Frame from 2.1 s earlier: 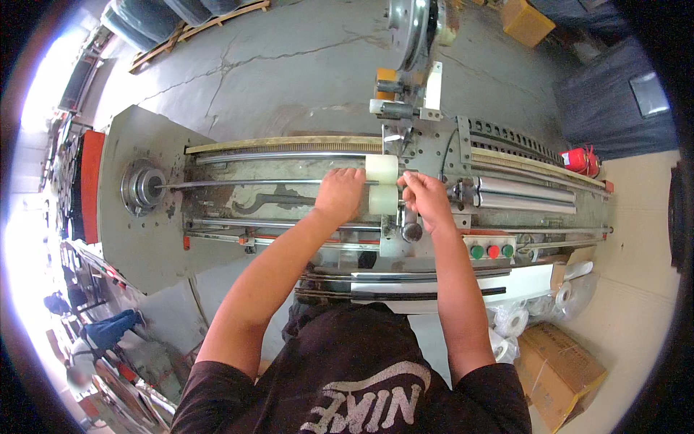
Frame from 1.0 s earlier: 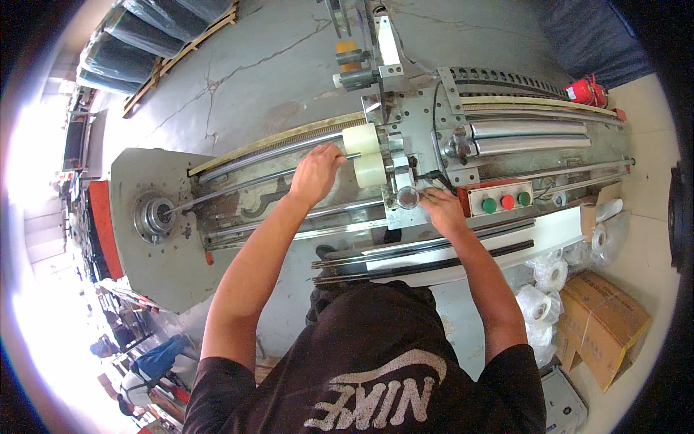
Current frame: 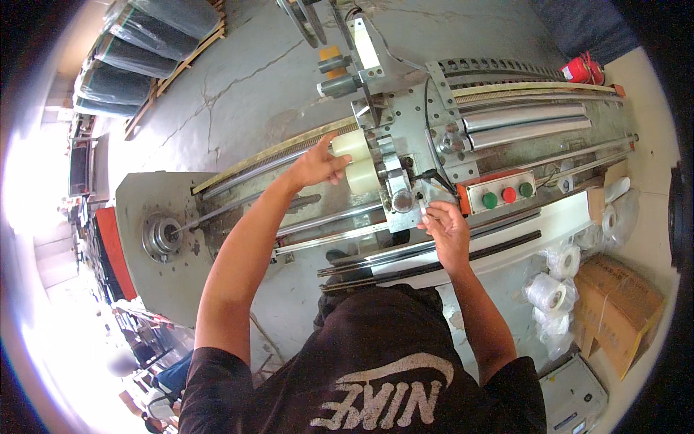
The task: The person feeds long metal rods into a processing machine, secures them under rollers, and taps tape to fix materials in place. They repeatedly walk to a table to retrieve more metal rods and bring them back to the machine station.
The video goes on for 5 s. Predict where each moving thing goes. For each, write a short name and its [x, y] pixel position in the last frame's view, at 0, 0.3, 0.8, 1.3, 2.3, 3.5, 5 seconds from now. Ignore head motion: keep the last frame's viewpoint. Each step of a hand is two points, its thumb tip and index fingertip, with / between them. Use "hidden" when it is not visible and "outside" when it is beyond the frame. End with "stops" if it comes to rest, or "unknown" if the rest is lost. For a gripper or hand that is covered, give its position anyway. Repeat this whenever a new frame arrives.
small piece of tape: [423, 215] [400, 199] [385, 187] [360, 173] [347, 166] [350, 155] hidden
left hand: [350, 158]/[338, 138] [347, 161]/[331, 136] [346, 159]/[332, 135] [344, 151]/[330, 156] [347, 151]/[348, 159] [342, 149]/[332, 150] [342, 164]/[337, 159]
right hand: [425, 218]/[429, 204] [403, 207]/[408, 194] [391, 189]/[397, 189] [360, 177]/[368, 171] [353, 176]/[359, 169] [372, 160]/[367, 170] [418, 210]/[418, 201]

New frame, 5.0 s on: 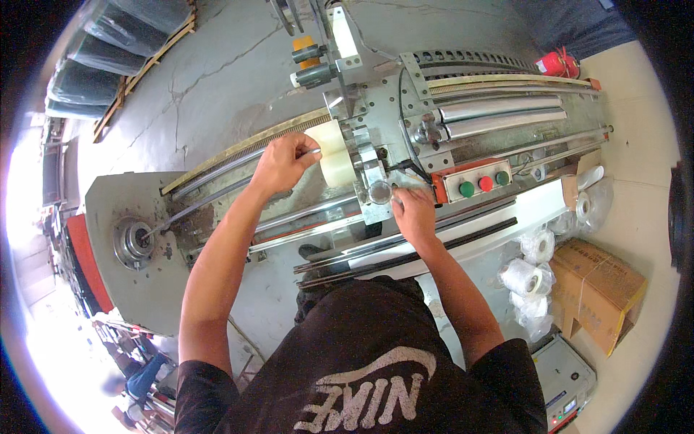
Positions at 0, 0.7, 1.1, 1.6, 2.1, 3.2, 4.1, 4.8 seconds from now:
long film-wrapped metal rod: [230, 189] [233, 199] [289, 177] [408, 237] [399, 241] [405, 241] stops
long metal rod with black sleeve: hidden hidden hidden [407, 253] [407, 253] [398, 255] [406, 254] [397, 163]
left hand: [317, 157]/[311, 152] [307, 180]/[302, 159] [192, 228]/[193, 222] [335, 271]/[334, 258] [298, 261]/[284, 255] [305, 263]/[304, 257] [290, 280]/[296, 279] [258, 212]/[265, 208]
right hand: [395, 202]/[393, 193] [287, 180]/[286, 174] [371, 140]/[369, 141] [496, 215]/[497, 211] [464, 218]/[465, 212] [378, 269]/[374, 258] [366, 270]/[366, 262] [374, 180]/[370, 165]

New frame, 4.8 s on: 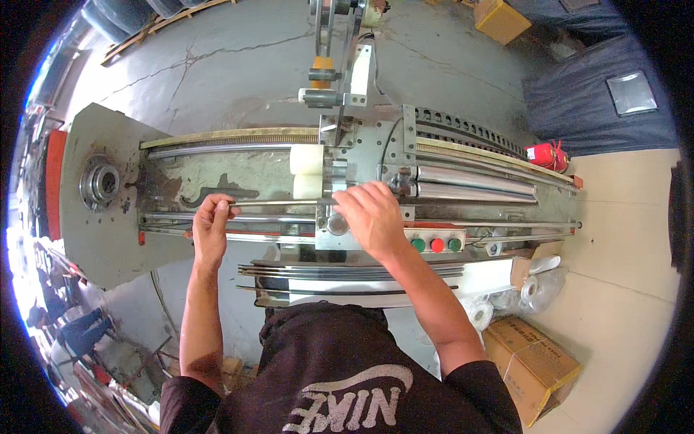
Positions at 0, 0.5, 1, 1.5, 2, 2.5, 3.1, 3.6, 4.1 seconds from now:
long metal rod with black sleeve: [363, 203] [374, 175] [375, 176] [380, 181] [377, 185] [380, 190] [380, 191] [373, 186] [375, 182]
clear film tape strip: hidden hidden hidden [310, 129] [294, 145] [307, 140] [313, 137] stops
left hand: [225, 201]/[232, 201] [251, 178]/[254, 175] [298, 134]/[293, 124] [308, 137]/[309, 141] [280, 174]/[282, 177] [292, 189]/[292, 185] [303, 186]/[289, 174] [303, 206]/[291, 195] [297, 198]/[298, 186]
right hand: [338, 210]/[339, 197] [344, 185]/[347, 174] [342, 187]/[346, 177] [342, 194]/[344, 182] [344, 198]/[344, 184] [344, 205]/[345, 192] [342, 204]/[343, 193] [343, 197]/[345, 187] [340, 193]/[341, 183]

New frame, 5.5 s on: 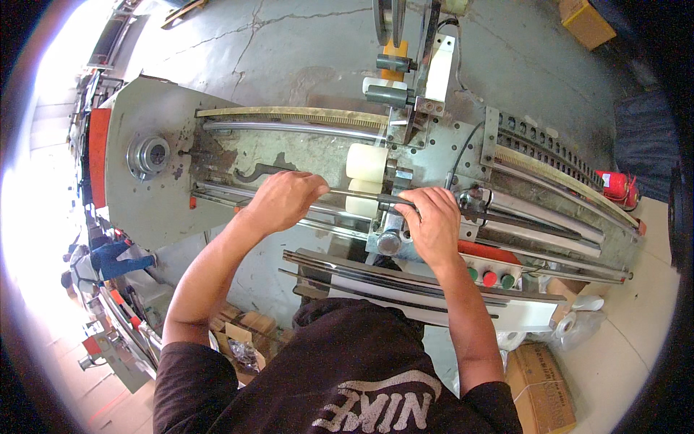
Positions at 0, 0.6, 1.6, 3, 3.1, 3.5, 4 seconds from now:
long metal rod with black sleeve: [436, 206] [442, 201] [462, 197] [423, 194] [419, 189] [356, 161] [348, 163]
left hand: [322, 192]/[319, 189] [330, 183]/[332, 171] [364, 213]/[374, 175] [367, 206]/[376, 174] [365, 202]/[374, 171] [264, 179]/[265, 148] [253, 175]/[249, 145]
right hand: [400, 207]/[405, 197] [411, 202]/[417, 191] [501, 298]/[527, 290] [373, 290]/[375, 276] [363, 290]/[364, 276] [332, 281]/[330, 267] [412, 195]/[448, 174]

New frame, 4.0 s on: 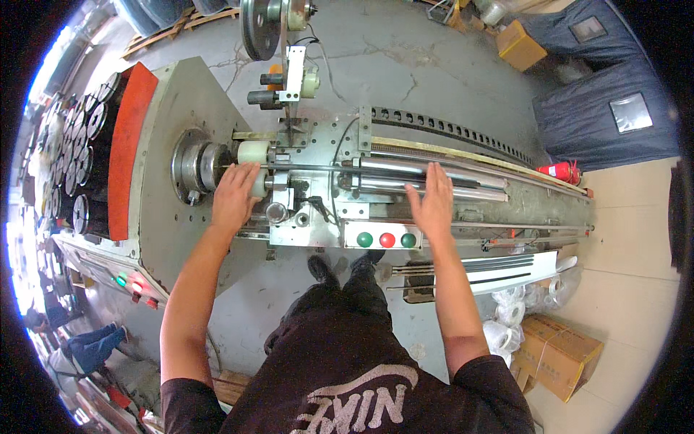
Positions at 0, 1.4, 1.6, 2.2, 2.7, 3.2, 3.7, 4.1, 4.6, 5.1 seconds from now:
long metal rod with black sleeve: [356, 170] [336, 167] [334, 166] [331, 167] [317, 166] [309, 166] [298, 166] [291, 165] [283, 164] [276, 164]
left hand: [256, 198]/[259, 164] [240, 180]/[238, 159] [237, 179]/[237, 160] [233, 181]/[235, 159] [241, 183]/[243, 164] [244, 185]/[245, 161] [229, 183]/[232, 162] [244, 184]/[249, 168] [231, 183]/[236, 159] [230, 185]/[235, 161]

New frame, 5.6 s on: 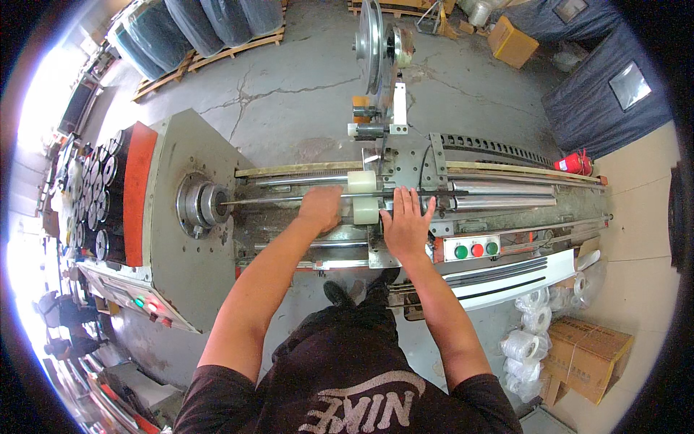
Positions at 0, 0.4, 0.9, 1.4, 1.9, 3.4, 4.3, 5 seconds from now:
long metal rod with black sleeve: [351, 196] [344, 196] [336, 197] [323, 196] [316, 197] [307, 204] [292, 207] [294, 203]
left hand: [336, 219]/[336, 193] [279, 216]/[278, 197] [320, 218]/[319, 196] [309, 216]/[309, 195] [262, 216]/[258, 198] [270, 216]/[265, 200] [357, 215]/[355, 202] [354, 211]/[357, 193]
right hand: [384, 212]/[399, 191] [386, 212]/[402, 190] [387, 212]/[403, 191] [391, 211]/[405, 190] [384, 210]/[395, 188] [386, 162]/[388, 164] [374, 156]/[374, 163] [409, 226]/[405, 234]

